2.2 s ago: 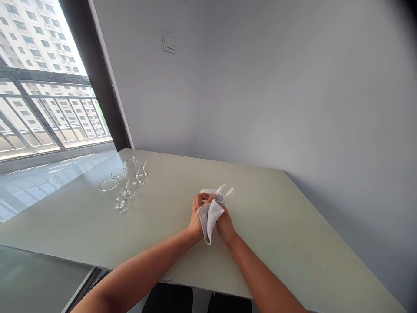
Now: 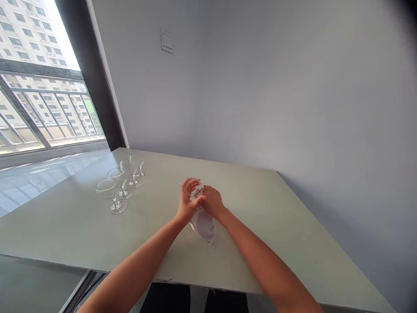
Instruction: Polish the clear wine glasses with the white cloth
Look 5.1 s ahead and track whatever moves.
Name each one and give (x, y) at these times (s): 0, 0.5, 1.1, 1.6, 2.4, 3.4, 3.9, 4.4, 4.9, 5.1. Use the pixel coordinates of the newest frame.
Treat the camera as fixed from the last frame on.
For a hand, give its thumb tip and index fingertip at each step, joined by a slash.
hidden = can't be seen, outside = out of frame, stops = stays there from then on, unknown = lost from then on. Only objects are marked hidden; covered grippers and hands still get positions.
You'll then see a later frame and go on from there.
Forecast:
white cloth: (204, 226) (204, 226) (204, 226) (207, 222) (219, 211) (211, 221) (224, 249) (210, 235) (210, 231) (200, 239)
clear wine glass: (196, 190) (236, 184) (268, 179) stops
clear wine glass: (112, 197) (112, 197) (112, 197) (112, 197) (113, 198) (201, 200) (200, 224) (197, 212) (195, 212) (192, 217)
left hand: (205, 198)/(192, 179) (213, 213)/(212, 196) (211, 208)/(210, 194) (204, 198)/(203, 192) (124, 196)/(113, 193) (198, 203)/(198, 197) (203, 220)/(202, 234) (195, 214)/(196, 208) (188, 213)/(194, 204) (190, 222)/(182, 229)

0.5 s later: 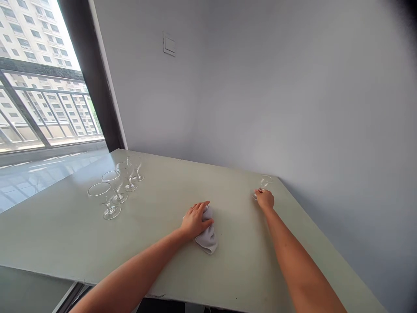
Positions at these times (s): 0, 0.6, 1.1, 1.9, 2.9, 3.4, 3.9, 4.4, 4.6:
white cloth: (207, 235) (207, 235) (204, 233) (218, 220) (208, 234) (222, 269) (207, 251) (207, 246) (196, 255)
clear wine glass: (236, 191) (269, 185) stops
clear wine glass: (106, 201) (106, 201) (106, 201) (106, 204) (200, 208) (197, 235) (195, 221) (192, 221) (190, 227)
left hand: (211, 221)/(210, 203) (210, 216)/(208, 200) (202, 205)/(202, 198) (119, 201)/(108, 198) (196, 210)/(196, 203) (200, 231)/(199, 245) (192, 223)/(193, 216) (185, 221)/(191, 212) (186, 232)/(178, 239)

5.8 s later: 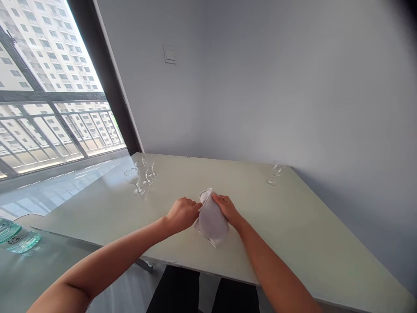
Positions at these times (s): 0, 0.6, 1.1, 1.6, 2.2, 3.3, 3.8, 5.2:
white cloth: (212, 219) (214, 197) (218, 208) (204, 218) (205, 215) (213, 219) stops
clear wine glass: (203, 202) (216, 183) (216, 183) (194, 192) (189, 189) hidden (239, 188) (260, 179)
left hand: (196, 211)/(197, 213) (209, 199)/(212, 187) (204, 188)/(204, 177) (199, 185)/(194, 183) (198, 189)/(191, 182) (216, 205)/(202, 183) (216, 202)/(209, 183) (211, 199)/(211, 184)
right hand: (214, 195)/(213, 207) (227, 188)/(219, 192) (218, 195)/(214, 200) (208, 206)/(207, 204) (208, 200)/(203, 202) unknown

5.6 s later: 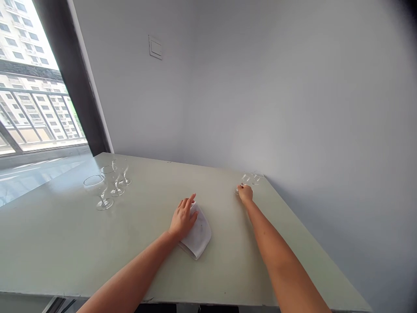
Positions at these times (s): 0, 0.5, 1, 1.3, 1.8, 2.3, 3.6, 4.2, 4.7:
white cloth: (198, 233) (198, 233) (192, 234) (194, 230) (194, 219) (201, 213) (200, 216) (198, 215) (189, 222)
clear wine glass: (100, 192) (100, 192) (100, 192) (100, 192) (103, 195) (178, 195) (177, 198) (181, 200) (187, 210)
left hand: (194, 211)/(196, 195) (184, 202)/(184, 196) (135, 199)/(129, 194) (96, 200)/(76, 201) (115, 190)/(105, 190) (177, 202)/(172, 191) (177, 203)/(172, 193) (181, 205)/(175, 194) (191, 215)/(187, 200)
right hand: (238, 185)/(239, 185) (235, 187)/(237, 187) (186, 210)/(191, 207) (194, 207)/(199, 214) (203, 206)/(203, 206) (208, 202)/(208, 199) (207, 203)/(206, 200) (206, 203)/(203, 200) (190, 223)/(185, 214)

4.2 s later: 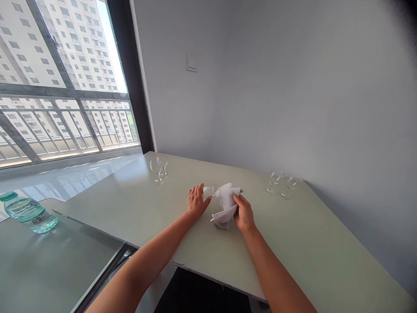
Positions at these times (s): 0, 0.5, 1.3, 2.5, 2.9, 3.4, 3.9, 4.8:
white cloth: (225, 206) (216, 211) (220, 211) (216, 217) (221, 221) (222, 228) (218, 228) (223, 202)
clear wine glass: (210, 192) (215, 200) (217, 203) (208, 209) (214, 211) (218, 214) (214, 214) (215, 210)
left hand: (210, 196)/(205, 185) (218, 206)/(215, 192) (219, 210)/(218, 195) (210, 209)/(213, 213) (212, 215)/(216, 207) (214, 221)/(214, 216) (211, 220)/(211, 213) (213, 220)/(213, 216)
right hand: (233, 196)/(231, 193) (217, 209)/(213, 203) (218, 212)/(214, 206) (222, 223)/(217, 216) (224, 225)/(220, 218) (225, 227)/(222, 221) (221, 227)/(217, 222) (224, 207)/(216, 203)

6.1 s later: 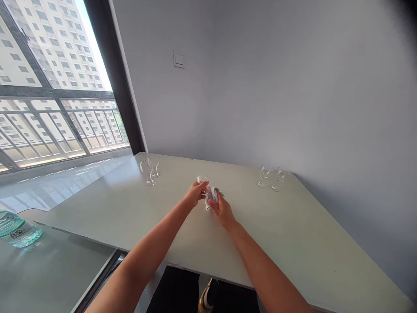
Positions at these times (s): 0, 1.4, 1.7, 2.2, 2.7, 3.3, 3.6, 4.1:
white cloth: (212, 197) (206, 216) (206, 216) (206, 216) (206, 216) (217, 211) (221, 211) (220, 202)
clear wine glass: (204, 186) (200, 178) (212, 178) (247, 175) stops
clear wine glass: (148, 173) (148, 173) (148, 173) (148, 173) (148, 173) (148, 173) (148, 173) (191, 183)
left hand: (208, 181)/(206, 185) (208, 184)/(200, 173) (216, 192)/(206, 176) (216, 198)/(212, 185) (212, 192)/(205, 182) (156, 180)/(145, 180) (156, 176)/(145, 175) (192, 190)/(190, 183)
right hand: (210, 200)/(209, 195) (212, 195)/(211, 191) (212, 186)/(211, 186) (246, 179)/(244, 179) (242, 181)/(242, 183) (223, 195)/(222, 199) (223, 196)/(223, 196) (226, 192)/(228, 190)

